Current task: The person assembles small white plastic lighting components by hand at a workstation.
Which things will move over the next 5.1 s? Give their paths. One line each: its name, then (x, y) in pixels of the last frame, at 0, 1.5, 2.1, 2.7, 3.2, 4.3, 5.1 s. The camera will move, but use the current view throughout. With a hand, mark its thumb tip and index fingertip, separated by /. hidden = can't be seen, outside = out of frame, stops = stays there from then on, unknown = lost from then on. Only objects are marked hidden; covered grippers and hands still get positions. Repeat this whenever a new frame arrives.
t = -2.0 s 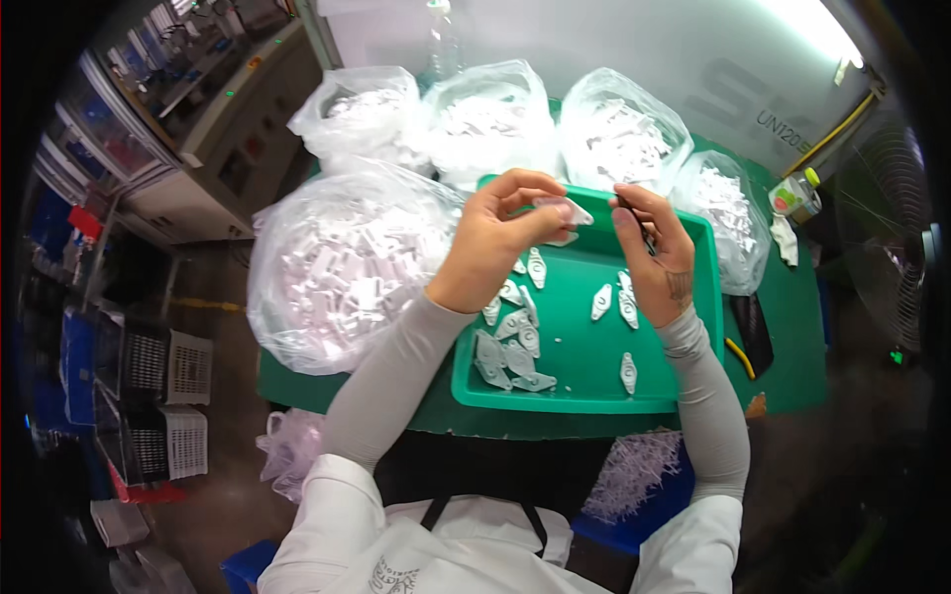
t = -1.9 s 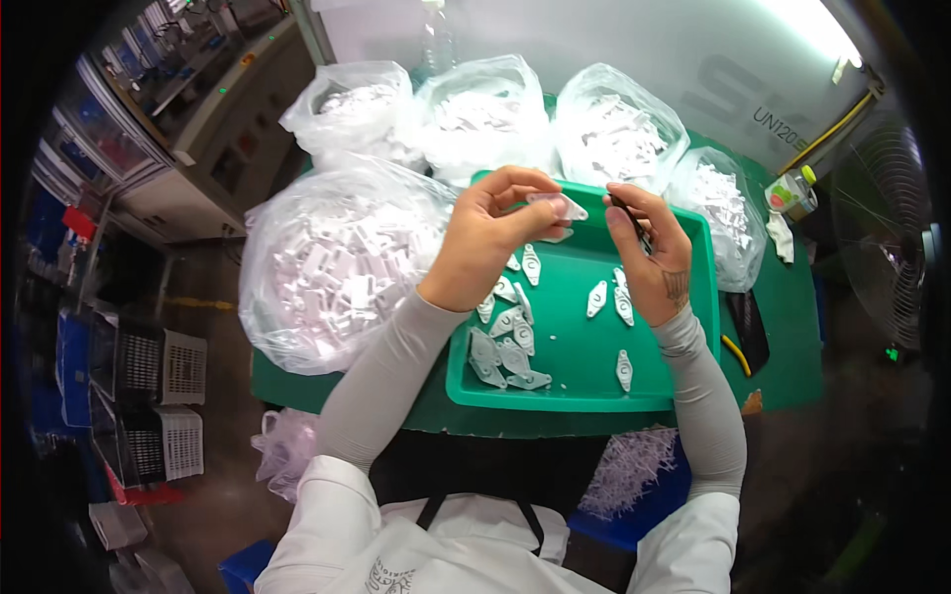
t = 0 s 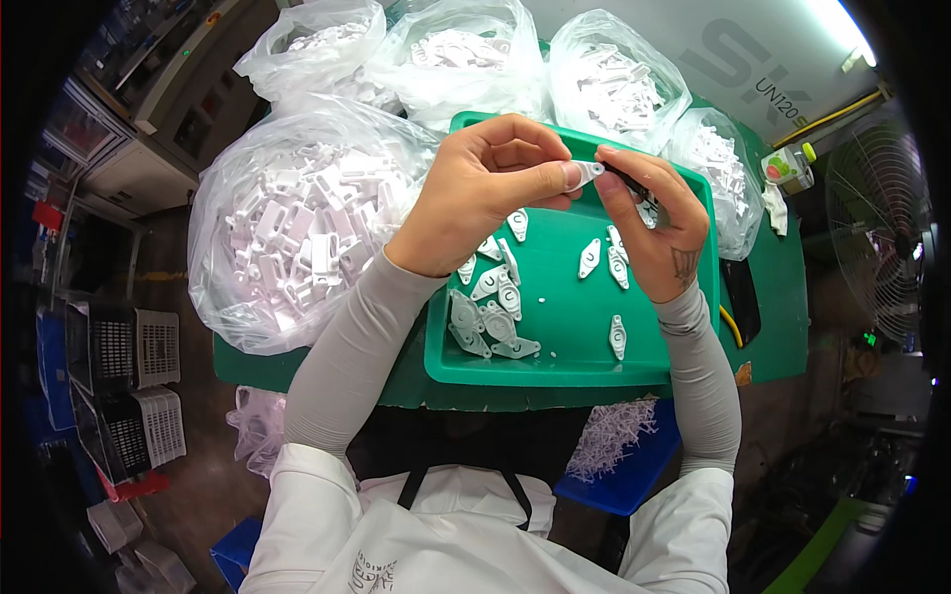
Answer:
small black trimming knife: (630, 183) (649, 185) (638, 187) (631, 146) hidden (614, 154) (626, 179)
white diamond-shaped plastic part: (580, 172) (574, 162) (561, 151) hidden hidden hidden hidden
white diamond-shaped plastic part: (590, 258) (590, 258) (590, 258) (590, 258) (584, 251) (566, 162) (565, 155)
left hand: (570, 171)/(567, 158) (572, 165)/(558, 160) (562, 160)/(551, 149) (530, 95)/(522, 60) (558, 259)/(578, 243) (570, 160)/(566, 132) (557, 152)/(546, 137)
right hand: (599, 184)/(603, 153) (609, 160)/(604, 161) (601, 162)/(598, 166) (625, 147)/(610, 132) (631, 148)/(621, 128) (614, 167)/(606, 133) (589, 184)/(599, 146)

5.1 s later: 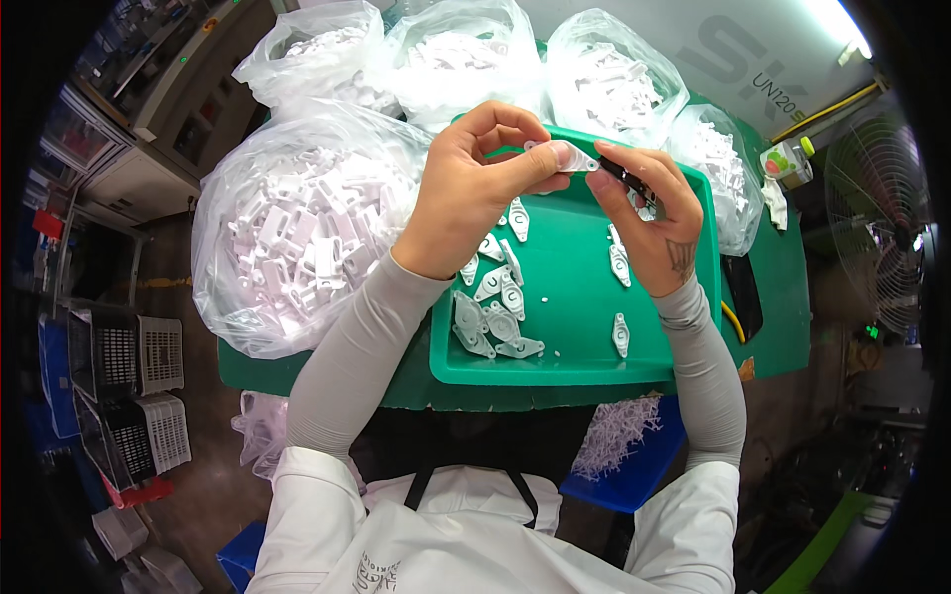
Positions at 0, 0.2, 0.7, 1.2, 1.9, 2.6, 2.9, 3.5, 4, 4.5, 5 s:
small black trimming knife: (627, 178) (628, 179) (629, 180) (632, 179) (653, 183) (645, 164) (633, 175) (614, 167) (620, 152) (617, 171) (616, 175)
white diamond-shaped plastic part: (566, 156) (567, 157) (570, 158) (579, 165) (573, 163) (571, 166) (571, 166) (535, 144) (534, 145) (564, 167) (556, 166)
left hand: (558, 153)/(547, 138) (559, 152)/(548, 138) (563, 153)/(552, 139) (573, 164)/(562, 153) (571, 165)/(551, 156) (570, 172)/(554, 161) (569, 168)/(556, 155) (526, 132)/(535, 129) (523, 131)/(527, 125) (547, 159)/(543, 146) (552, 164)/(545, 148)
right hand: (590, 183)/(600, 146) (591, 184)/(600, 145) (594, 183)/(599, 147) (602, 179)/(603, 146) (602, 175)/(610, 153) (619, 159)/(609, 175) (603, 155)/(602, 165) (591, 158)/(589, 156) (595, 152)/(596, 143) (583, 167)/(570, 168) (582, 175)/(572, 167)

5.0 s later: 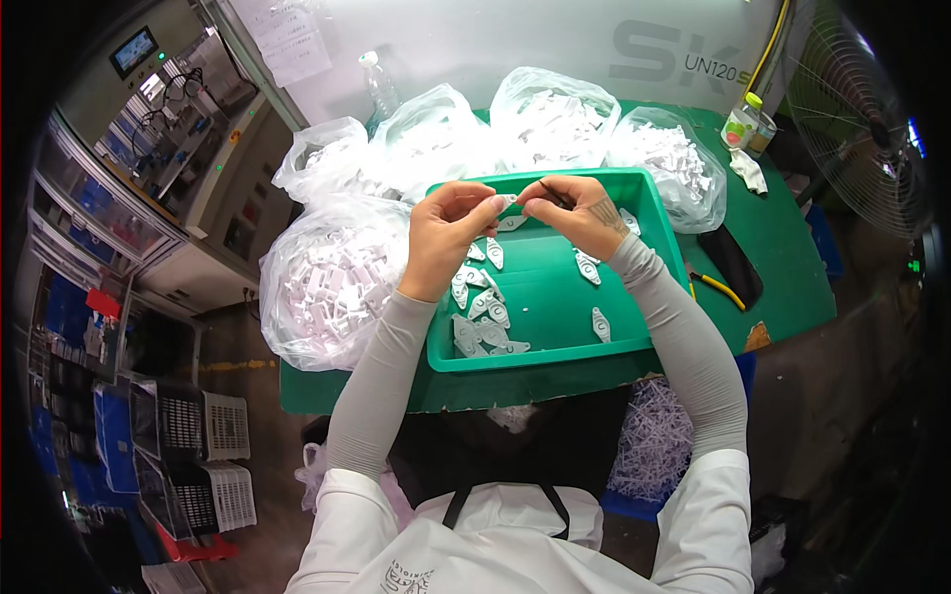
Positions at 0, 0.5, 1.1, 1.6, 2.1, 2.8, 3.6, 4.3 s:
small black trimming knife: (556, 196) (554, 208) (557, 197) (571, 171) (589, 171) (579, 174) (566, 180) (558, 194)
white diamond-shaped plastic part: (587, 267) (587, 267) (587, 267) (587, 267) (577, 282) (508, 208) (488, 185) hidden
left hand: (498, 203)/(494, 193) (516, 218)/(513, 210) (504, 202)/(498, 196) (431, 138)/(419, 125) (562, 285)/(581, 276) (521, 213)/(523, 191) (500, 193)/(503, 176) unknown
right hand: (527, 204)/(522, 202) (533, 216)/(536, 209) (529, 209)/(532, 206) (551, 171)/(559, 171) (568, 165)/(574, 169) (538, 194)/(533, 187) (547, 189)/(542, 170) (535, 204)/(536, 178)

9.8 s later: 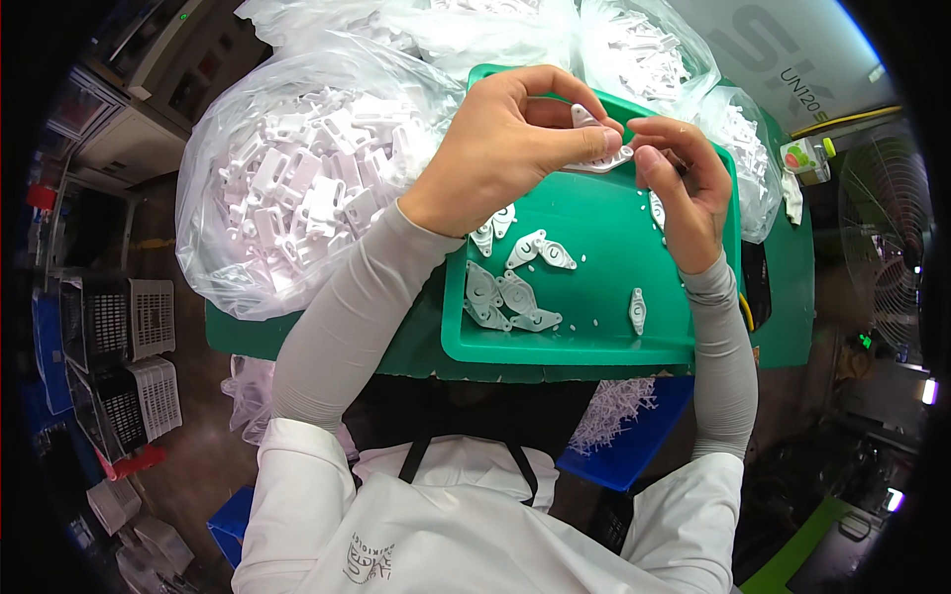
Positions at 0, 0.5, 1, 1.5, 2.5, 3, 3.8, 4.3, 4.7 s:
small black trimming knife: hidden hidden hidden (640, 127) (655, 152) (657, 154) stops
white diamond-shaped plastic part: (602, 157) (611, 151) (607, 151) (608, 126) stops
white diamond-shaped plastic part: (585, 120) (583, 126) (554, 146) (560, 131) (558, 128) stops
left hand: (611, 138)/(603, 110) (619, 145)/(617, 122) (631, 157)/(626, 127) (603, 114)/(589, 105) unknown

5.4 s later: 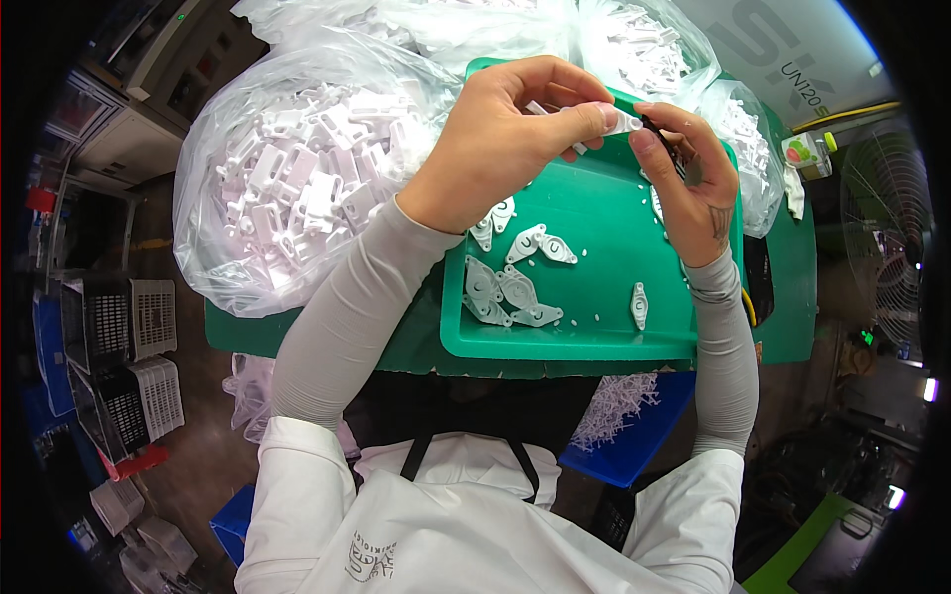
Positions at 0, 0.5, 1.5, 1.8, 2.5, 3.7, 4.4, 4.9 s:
small black trimming knife: (663, 144) (663, 141) (663, 138) (675, 143) hidden (628, 106) (652, 117) (665, 136)
white diamond-shaped plastic part: hidden hidden (573, 149) (572, 143) (579, 90) (578, 80) (595, 110) (608, 120)
right hand: (633, 140)/(638, 107) (633, 140)/(640, 111) (630, 131)/(639, 107) (638, 127)/(650, 97) (659, 122)/(653, 115) (640, 106)/(616, 105) (658, 118)/(637, 89) (643, 131)/(643, 97)

